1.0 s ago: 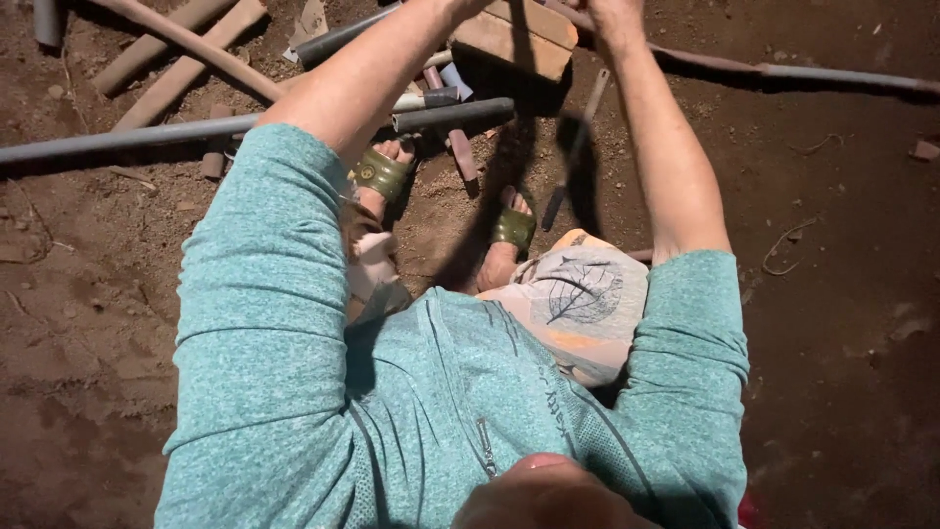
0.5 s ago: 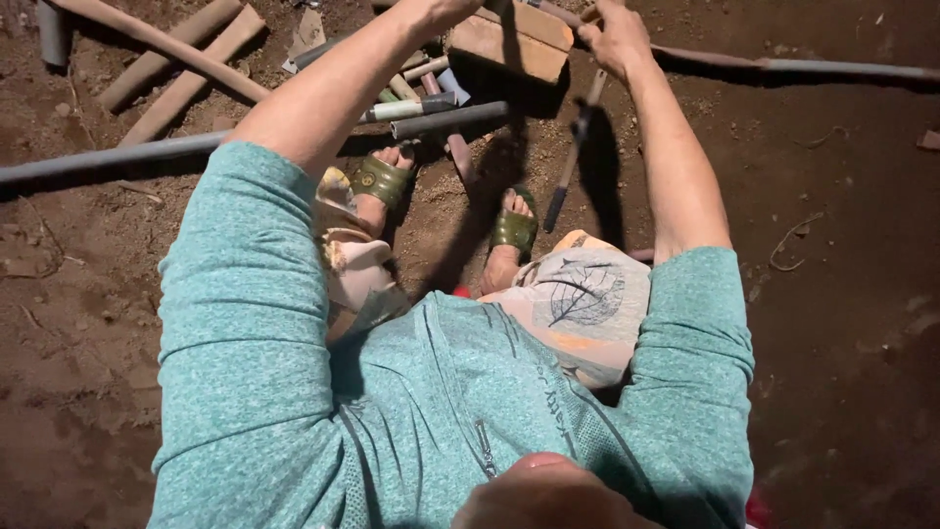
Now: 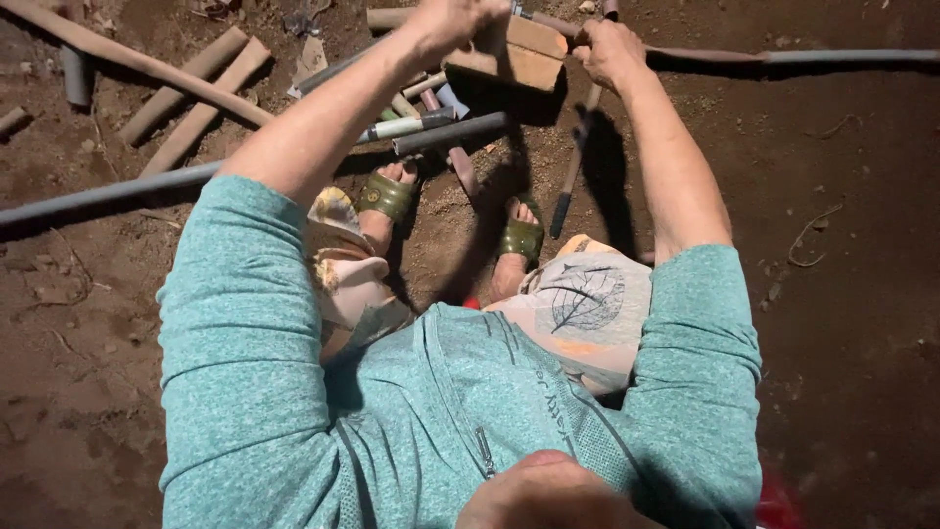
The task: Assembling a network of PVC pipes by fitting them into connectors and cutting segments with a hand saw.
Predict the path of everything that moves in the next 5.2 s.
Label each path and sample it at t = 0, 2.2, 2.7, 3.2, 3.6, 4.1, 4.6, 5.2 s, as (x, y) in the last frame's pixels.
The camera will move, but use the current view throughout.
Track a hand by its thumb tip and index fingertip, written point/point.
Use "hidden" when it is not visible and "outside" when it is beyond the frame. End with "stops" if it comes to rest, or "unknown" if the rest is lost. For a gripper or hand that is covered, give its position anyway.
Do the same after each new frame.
hand saw blade with black handle: (577, 153) (577, 153) (589, 171) stops
short dark gray pipe: (449, 134) (449, 134) (449, 134) (449, 134) (449, 134) (449, 134) (471, 149) (517, 167)
small tape roll: hidden hidden hidden hidden (504, 167) (691, 197) (678, 205) (678, 205)
right hand: (574, 51)/(584, 39) (587, 158)/(602, 167) (578, 186)/(589, 192) (587, 170)/(595, 160) (509, 165)/(508, 153) (681, 188)/(702, 191) (603, 171)/(610, 163) (569, 143)/(558, 139)

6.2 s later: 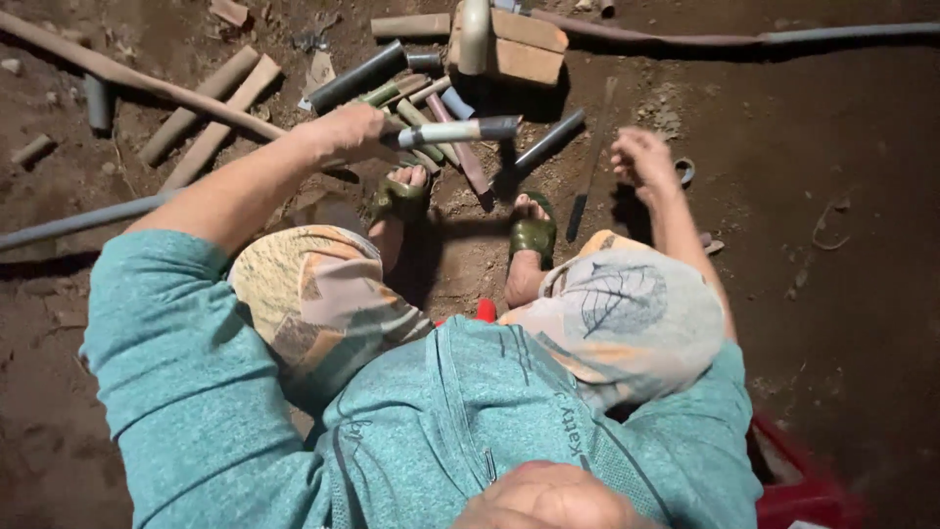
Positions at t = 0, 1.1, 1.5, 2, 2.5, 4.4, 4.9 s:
long gray PVC pipe: (147, 207) (270, 277) (202, 234) (346, 135) (271, 142) (177, 177) (179, 194)
green pipe segment: (416, 118) (416, 118) (416, 118) (416, 118) (416, 118) (416, 118) (425, 139)
left hand: (392, 158)/(395, 148) (389, 144)/(380, 126) (389, 136)/(362, 106) (373, 56)/(370, 63) (391, 84)/(366, 75) (359, 140)/(356, 144) (399, 133)/(405, 116)
right hand: (619, 138)/(619, 129) (592, 77)/(646, 56) (613, 72)/(650, 54) (638, 72)/(665, 59) unknown

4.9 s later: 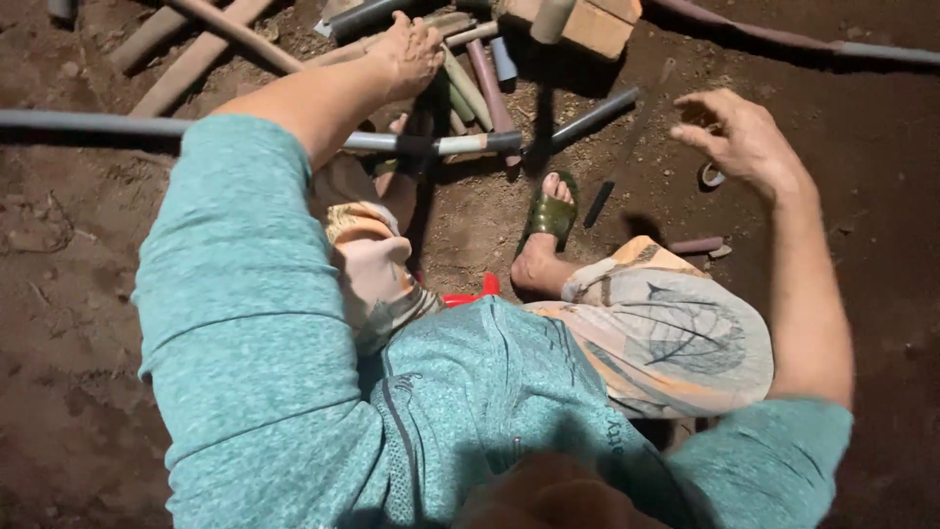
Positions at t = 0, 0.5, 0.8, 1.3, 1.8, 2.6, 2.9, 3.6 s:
hand saw blade with black handle: (630, 143) (630, 143) (638, 129) (681, 108) (656, 91) (613, 62) stops
green pipe segment: (452, 91) (445, 92) (495, 81) (570, 113) (587, 27) (605, 23) (600, 21) (597, 24)
left hand: (424, 79)/(433, 59) (401, 87)/(399, 89) (458, 101)/(466, 115) (528, 121)/(516, 120) (551, 38)/(559, 20) outside (576, 18)/(586, 10) (574, 29)/(578, 31)
right hand: (672, 136)/(673, 108) (605, 188)/(618, 189) (601, 184)/(620, 180) (680, 168)/(670, 169) (901, 103)/(906, 88) (605, 124)/(608, 128) (603, 129)/(608, 131) (608, 120)/(611, 113)

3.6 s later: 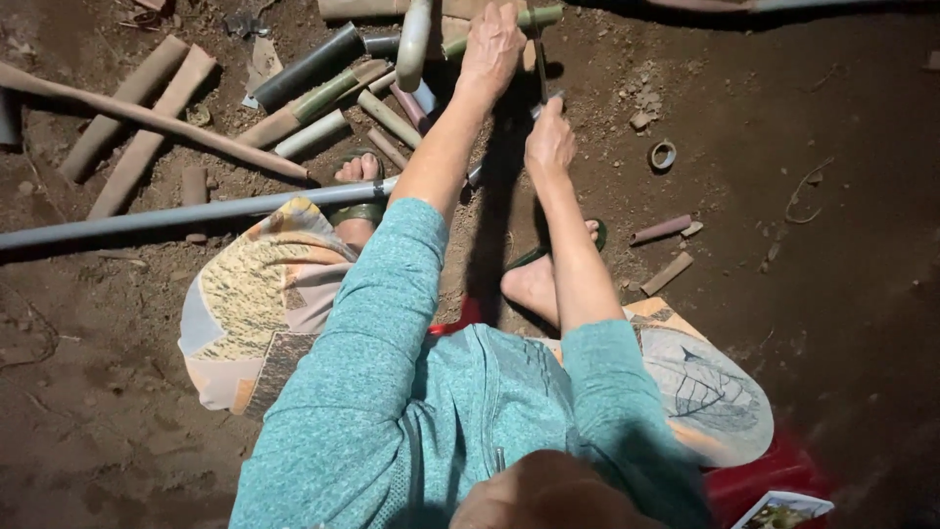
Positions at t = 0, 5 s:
hand saw blade with black handle: (540, 62) (587, 137)
right hand: (548, 114)/(551, 107) (562, 185)/(576, 183)

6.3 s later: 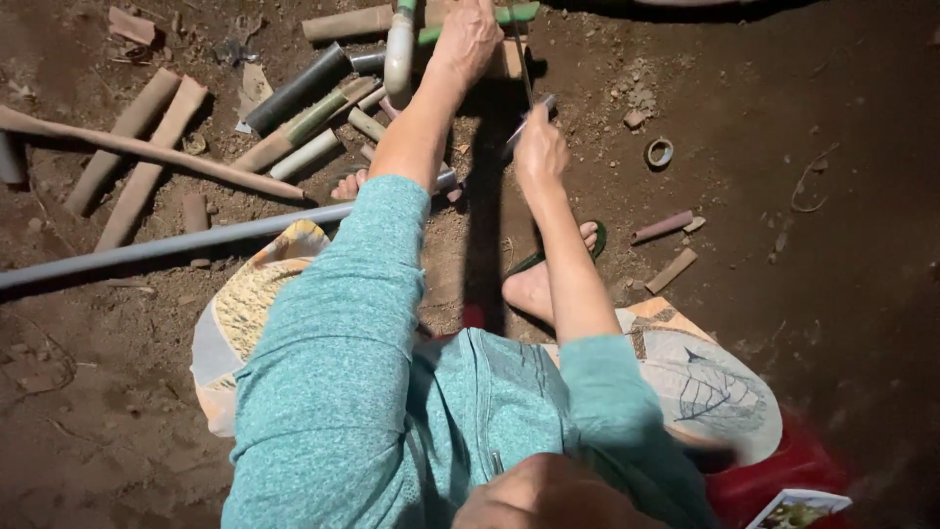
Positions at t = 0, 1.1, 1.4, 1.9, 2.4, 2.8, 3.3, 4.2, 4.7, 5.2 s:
hand saw blade with black handle: (523, 66) (529, 74) (513, 15) (510, 20) (504, 16) (506, 17) (510, 26) (519, 61) stops
right hand: (538, 126)/(535, 120) (537, 121)/(539, 124) (524, 69)/(525, 69) (524, 79)/(523, 71) (516, 68)/(518, 67) (521, 77)/(521, 76) (523, 83)/(522, 84) (526, 110)/(529, 106) (528, 107)/(528, 106) (522, 111)/(521, 110)

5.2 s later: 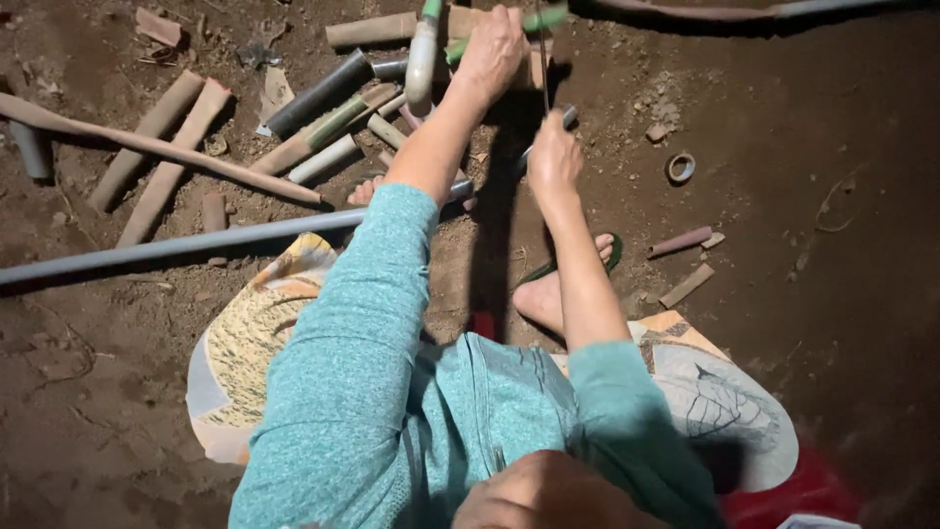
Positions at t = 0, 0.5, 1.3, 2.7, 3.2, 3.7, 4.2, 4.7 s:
hand saw blade with black handle: (545, 71) (554, 76) (542, 36) (554, 68) (548, 63) (545, 72) (545, 66) (546, 74)
right hand: (550, 120)/(549, 118) (557, 119)/(560, 121) (552, 75)/(547, 77) (558, 117)/(561, 123) (553, 114)/(556, 114) (550, 120)/(554, 114) (553, 117)/(552, 114) (554, 124)/(552, 124)

